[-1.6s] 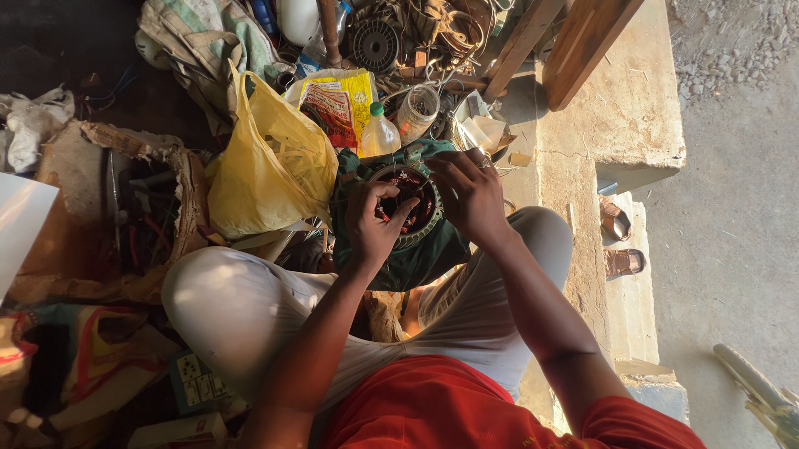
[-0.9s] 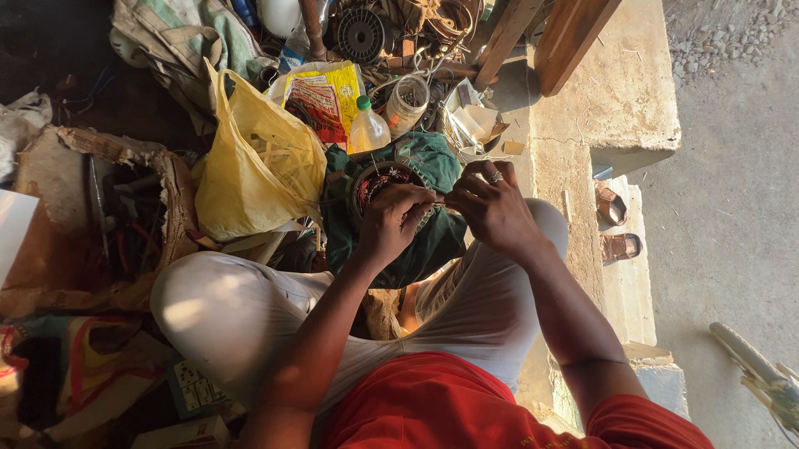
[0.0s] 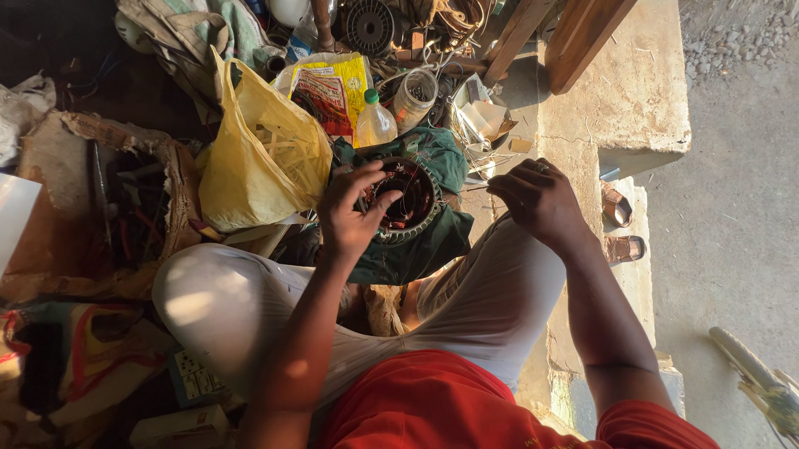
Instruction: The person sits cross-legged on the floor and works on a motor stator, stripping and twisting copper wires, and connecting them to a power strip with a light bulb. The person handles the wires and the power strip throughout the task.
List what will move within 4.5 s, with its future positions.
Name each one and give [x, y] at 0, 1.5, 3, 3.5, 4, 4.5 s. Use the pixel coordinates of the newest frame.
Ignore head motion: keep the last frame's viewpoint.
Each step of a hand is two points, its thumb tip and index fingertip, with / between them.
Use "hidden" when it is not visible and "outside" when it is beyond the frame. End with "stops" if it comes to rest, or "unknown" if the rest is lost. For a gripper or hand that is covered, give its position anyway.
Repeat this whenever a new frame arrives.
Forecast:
thin copper lead wires: [459, 191] [349, 182] [363, 171] [356, 170] [367, 181] [339, 195]
left hand: [394, 188]/[377, 174] [324, 166]/[326, 157] [371, 183]/[351, 143] [363, 177]/[340, 154] [354, 179]/[354, 175] [302, 174]/[300, 171]
right hand: [494, 191]/[492, 186] [359, 191]/[360, 182] [384, 178]/[385, 160] [377, 187]/[376, 181] [382, 158]/[383, 159] [408, 128]/[408, 134]

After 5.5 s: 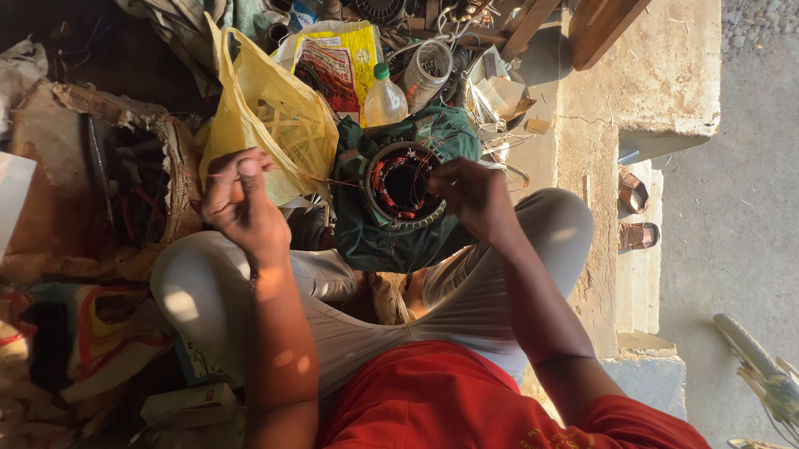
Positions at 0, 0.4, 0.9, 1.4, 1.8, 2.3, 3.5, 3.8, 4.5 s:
thin copper lead wires: [318, 180] [300, 192] [309, 194] [490, 188] [497, 184] [491, 182] [346, 249] [297, 273] [344, 297]
left hand: [250, 161]/[256, 154] [86, 197]/[95, 176] [52, 214]/[54, 189] [354, 199]/[355, 193] [421, 197]/[389, 143] [310, 191]/[315, 180] [213, 249]/[248, 235] [73, 302]/[125, 272] unknown
right hand: [432, 186]/[436, 180] [424, 201]/[431, 190] [477, 217]/[479, 214] [528, 197]/[531, 192] [551, 188]/[550, 184] [542, 188]/[545, 175] [411, 246]/[407, 241] [404, 258]/[398, 255] [392, 292]/[393, 290]

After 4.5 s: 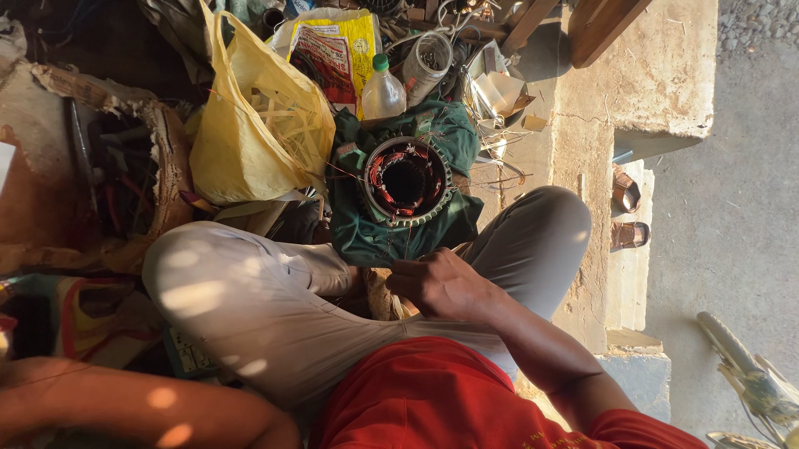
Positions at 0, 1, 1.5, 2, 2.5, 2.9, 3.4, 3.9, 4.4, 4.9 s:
thin copper lead wires: [350, 296] [393, 271] [395, 241] [435, 232] [436, 138] [449, 144] [443, 150] [445, 156] [444, 166] [462, 147]
small thin scraper blade: hidden hidden hidden hidden hidden [492, 207] hidden hidden hidden [555, 180]
right hand: [398, 292]/[399, 290] [382, 335]/[374, 327] [406, 265]/[400, 240] [446, 246]/[443, 234] [470, 196]/[482, 164] [490, 216]/[496, 203] [447, 147]/[442, 164] [457, 153]/[451, 163] [454, 179]/[453, 177] [580, 163]/[588, 173]

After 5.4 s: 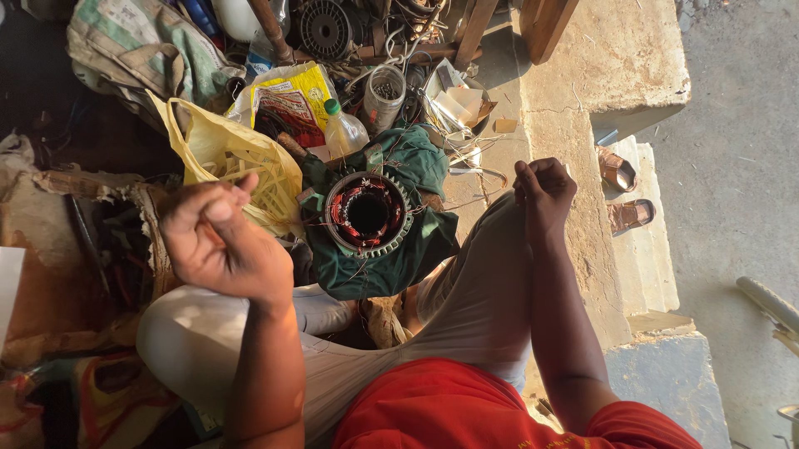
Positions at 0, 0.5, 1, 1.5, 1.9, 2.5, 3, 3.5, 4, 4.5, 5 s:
thin copper lead wires: [325, 166] [399, 149] [382, 148] [394, 143] [396, 141] [389, 142] [388, 136] [389, 148] [478, 151] [459, 183] [481, 176]
left hand: [232, 200]/[233, 190] [407, 160]/[388, 129] [382, 138]/[381, 132] [397, 141]/[395, 130] [397, 146]/[396, 129] [382, 142]/[386, 132] [380, 135]/[379, 117] [376, 141]/[375, 122] [438, 178]/[442, 158] [452, 184]/[448, 180] [450, 184]/[443, 182]
right hand: [519, 163]/[526, 174] [518, 162]/[522, 172] [509, 162]/[515, 171] [507, 161]/[512, 170] [505, 162]/[511, 171] [503, 164]/[509, 172] [500, 168]/[507, 175] [499, 170]/[506, 177] [506, 193]/[513, 185] [460, 191]/[454, 179] [530, 155]/[537, 160]

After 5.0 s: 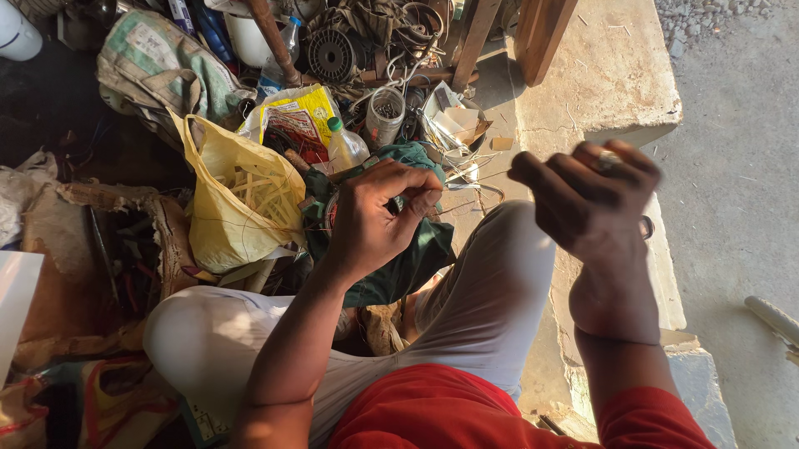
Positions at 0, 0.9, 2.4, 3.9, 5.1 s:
thin copper lead wires: [468, 182] [369, 114] [436, 159] [289, 228] [307, 233]
left hand: [439, 189]/[432, 187] [343, 83]/[340, 72] [394, 163]/[396, 151] [234, 230]/[247, 228] [272, 232]/[279, 228]
right hand: [514, 164]/[521, 169] [474, 202]/[469, 199] [499, 173]/[509, 158] [471, 208]/[473, 204] [475, 212]/[475, 206]

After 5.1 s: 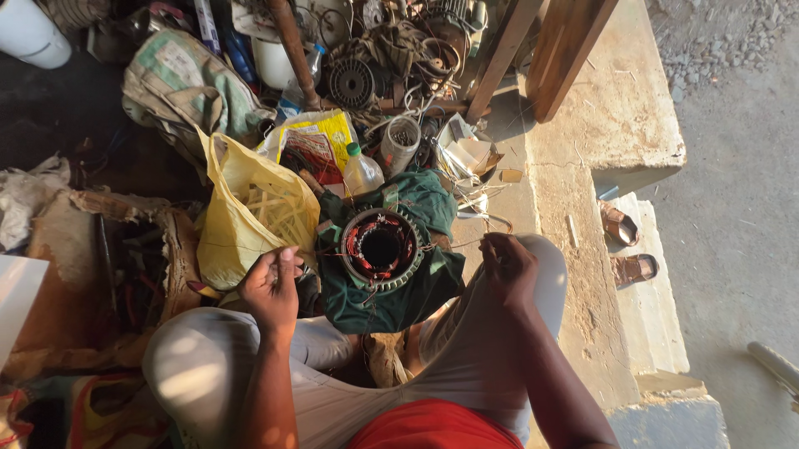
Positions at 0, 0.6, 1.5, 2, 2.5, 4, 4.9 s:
thin copper lead wires: [320, 254] [327, 254] [319, 253] [345, 249] [345, 249] hidden hidden
black electrical cable: hidden hidden hidden [436, 117] [394, 7] [389, 283] [350, 415]
left hand: [287, 252]/[293, 249] [301, 255]/[305, 249] [283, 257]/[291, 255] [305, 261]/[324, 223] [325, 256]/[323, 224] [91, 360]/[100, 362] [202, 437]/[224, 435]
right hand: [486, 243]/[487, 236] [454, 167]/[458, 159] [427, 150]/[436, 122] [423, 130]/[424, 121] [422, 19]/[425, 17] unknown

